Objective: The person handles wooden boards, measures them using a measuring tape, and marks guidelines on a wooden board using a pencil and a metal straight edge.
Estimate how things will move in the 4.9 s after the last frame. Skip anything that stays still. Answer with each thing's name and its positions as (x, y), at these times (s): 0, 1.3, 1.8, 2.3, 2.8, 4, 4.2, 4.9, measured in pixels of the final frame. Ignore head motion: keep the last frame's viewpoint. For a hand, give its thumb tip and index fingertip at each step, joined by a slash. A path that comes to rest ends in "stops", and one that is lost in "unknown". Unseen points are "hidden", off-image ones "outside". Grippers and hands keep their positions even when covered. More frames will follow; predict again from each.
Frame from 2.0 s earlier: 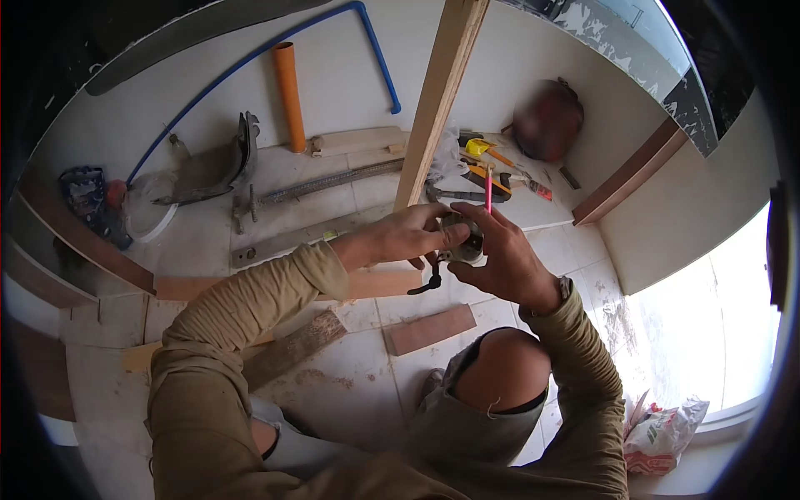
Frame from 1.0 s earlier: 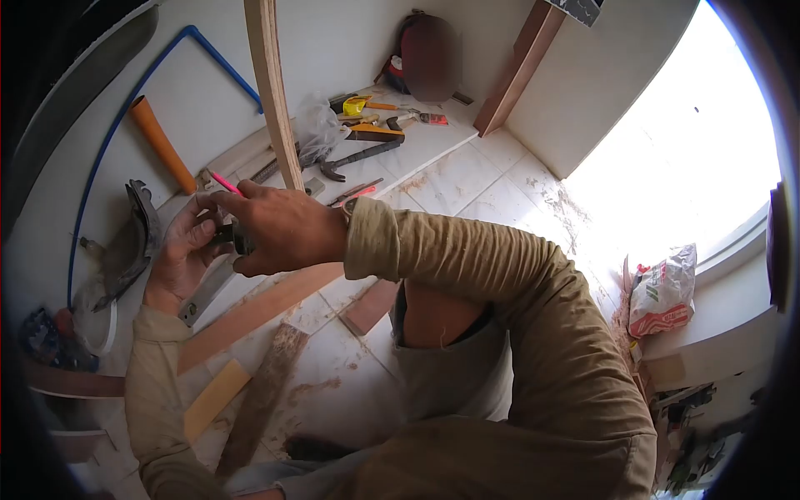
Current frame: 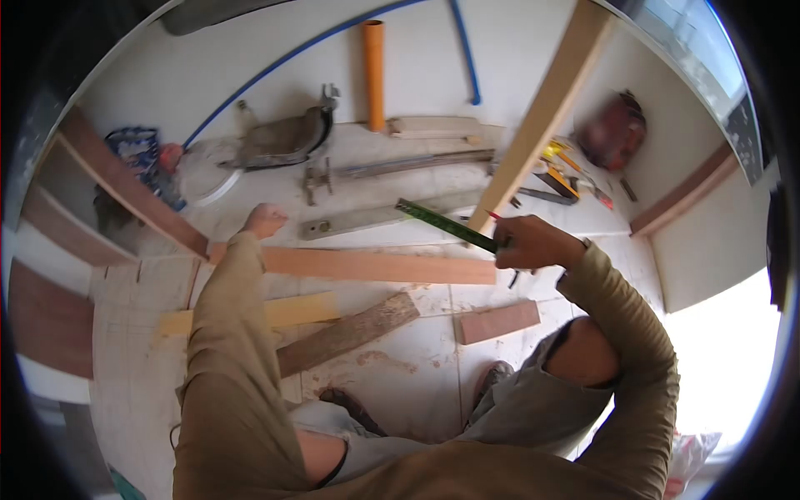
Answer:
green-bladed tape measure: (504, 246) (461, 254) (469, 255) (494, 269) (443, 197) (629, 344) (631, 344) (596, 358)
red pencil: (495, 216) (446, 228) (453, 229) (481, 228) (447, 138) (642, 312) hidden hidden
left hand: (285, 221)/(284, 223) (171, 160)/(173, 157) (83, 100)/(75, 112) (140, 73)/(141, 65) (410, 151)/(413, 155) (166, 74)/(172, 71) (139, 77)/(144, 76) (126, 58)/(132, 56)
right hand: (508, 263)/(507, 247) (461, 272)/(458, 250) (464, 274)/(464, 251) (484, 282)/(483, 259) (423, 201)/(436, 178) (653, 298)/(666, 286) (664, 290)/(674, 279) (648, 287)/(656, 278)

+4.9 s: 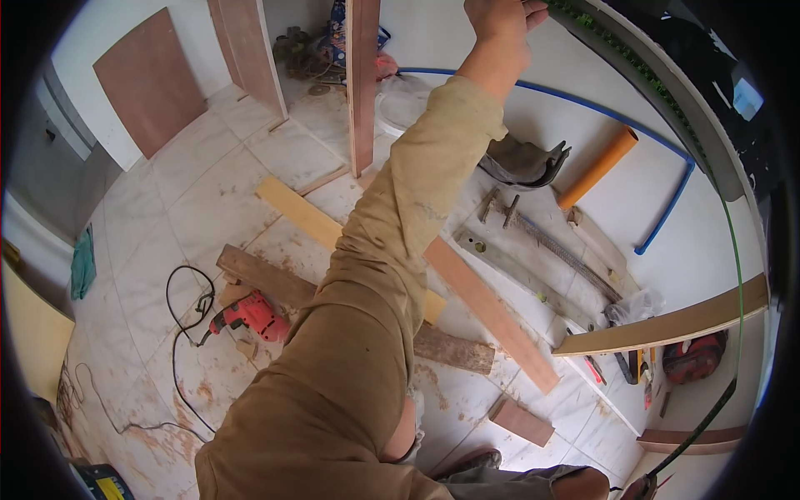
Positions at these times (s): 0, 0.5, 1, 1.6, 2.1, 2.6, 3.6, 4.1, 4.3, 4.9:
green-bladed tape measure: (644, 485) (635, 470) (662, 464) (641, 469) (633, 464) (631, 456) (643, 473) (645, 473) (635, 467) (660, 453)
left hand: outside outside outside outside outside outside outside outside outside (455, 14)/(466, 20)
right hand: (642, 478)/(649, 477) (641, 462)/(650, 456) (630, 473)/(641, 465) (640, 467)/(652, 458) (644, 465)/(656, 457) (649, 465)/(659, 457) (637, 463)/(645, 457) (642, 470)/(656, 461) (645, 467)/(658, 459) (623, 476)/(634, 461)

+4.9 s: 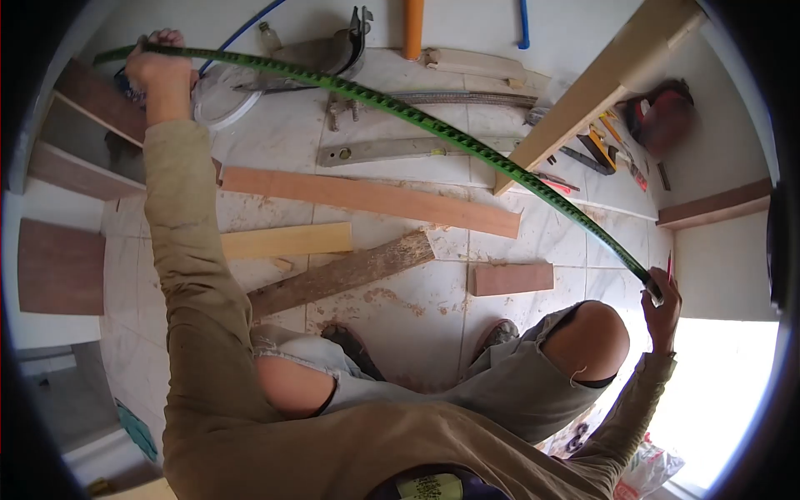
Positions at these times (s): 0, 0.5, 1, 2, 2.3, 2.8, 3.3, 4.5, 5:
red pencil: (670, 264) (649, 252) hidden hidden hidden hidden hidden hidden hidden
left hand: (139, 40)/(147, 35) (275, 203)/(289, 200) unknown
right hand: (650, 292)/(653, 270) (650, 306)/(643, 284) unknown

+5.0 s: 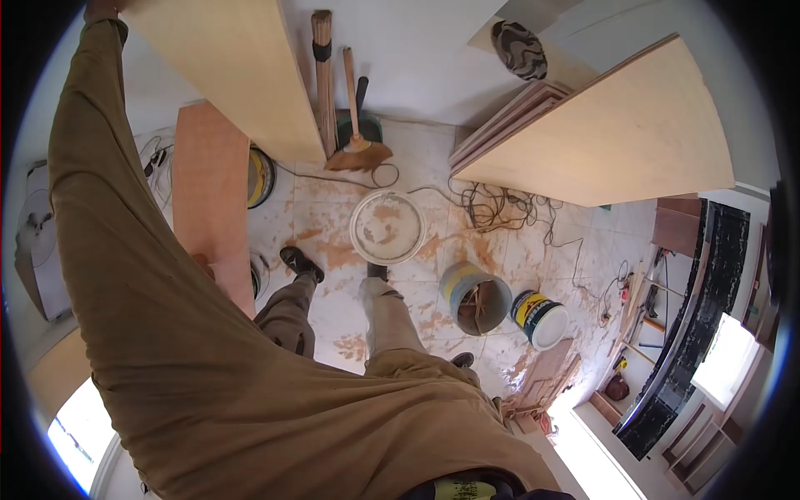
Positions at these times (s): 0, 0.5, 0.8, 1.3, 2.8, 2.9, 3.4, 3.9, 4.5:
green-bladed tape measure: hidden (545, 433) (516, 414) (501, 419) (553, 432) (545, 423) (513, 385) (518, 380) (569, 362)
long plywood board: (238, 65) (263, 108) (262, 80) (529, 403) (491, 333) (476, 323) (435, 287) (440, 295) (486, 282)
right hand: (539, 417)/(538, 421) (549, 420)/(548, 426) (527, 401)/(523, 405) (510, 411)/(506, 415) (558, 422)/(549, 420) (548, 414)/(540, 414) (515, 374)/(512, 377) (526, 371)/(522, 372) (577, 354)/(574, 354)

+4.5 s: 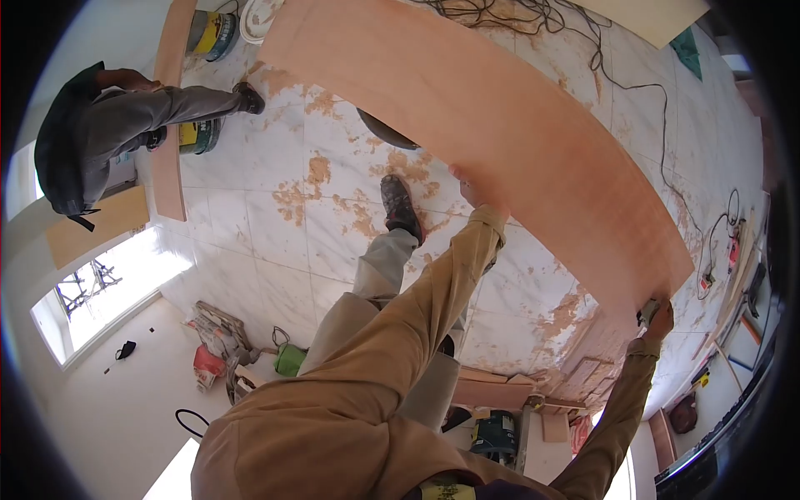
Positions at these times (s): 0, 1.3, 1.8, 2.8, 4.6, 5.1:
green-bladed tape measure: (648, 312) (496, 273) (430, 223) (375, 78) hidden hidden
red pencil: hidden (525, 297) (462, 224) (641, 271) hidden hidden
long plywood board: (500, 131) (467, 154) stops
left hand: (451, 163)/(477, 151) (495, 267)/(499, 267) (430, 232)/(445, 209) (351, 92)/(350, 90) unknown
right hand: (666, 294)/(661, 296) (525, 280)/(530, 268) (443, 221)/(441, 225) (632, 263)/(632, 257) unknown

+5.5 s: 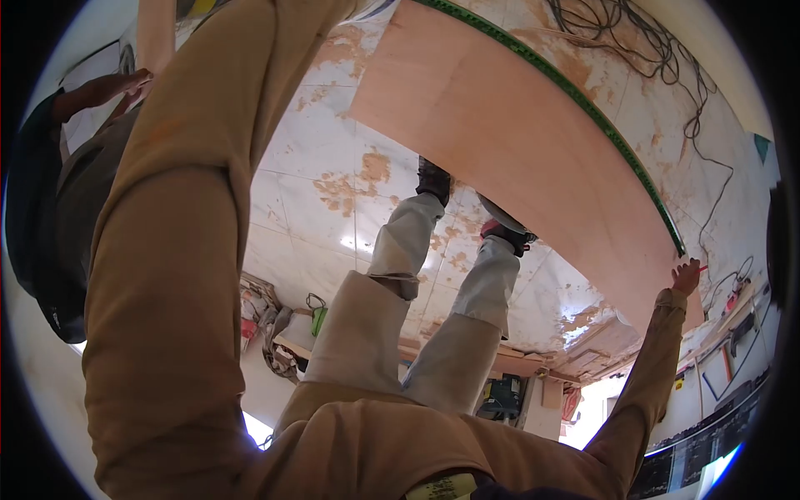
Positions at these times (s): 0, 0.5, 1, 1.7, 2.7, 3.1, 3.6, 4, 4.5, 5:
green-bladed tape measure: hidden outside outside (383, 5) (400, 19) (429, 29) (424, 28) (356, 143) (351, 156) (346, 140)
red pencil: hidden (698, 287) (694, 273) (681, 288) (672, 289) (672, 288) (676, 284) (691, 209) outside outside

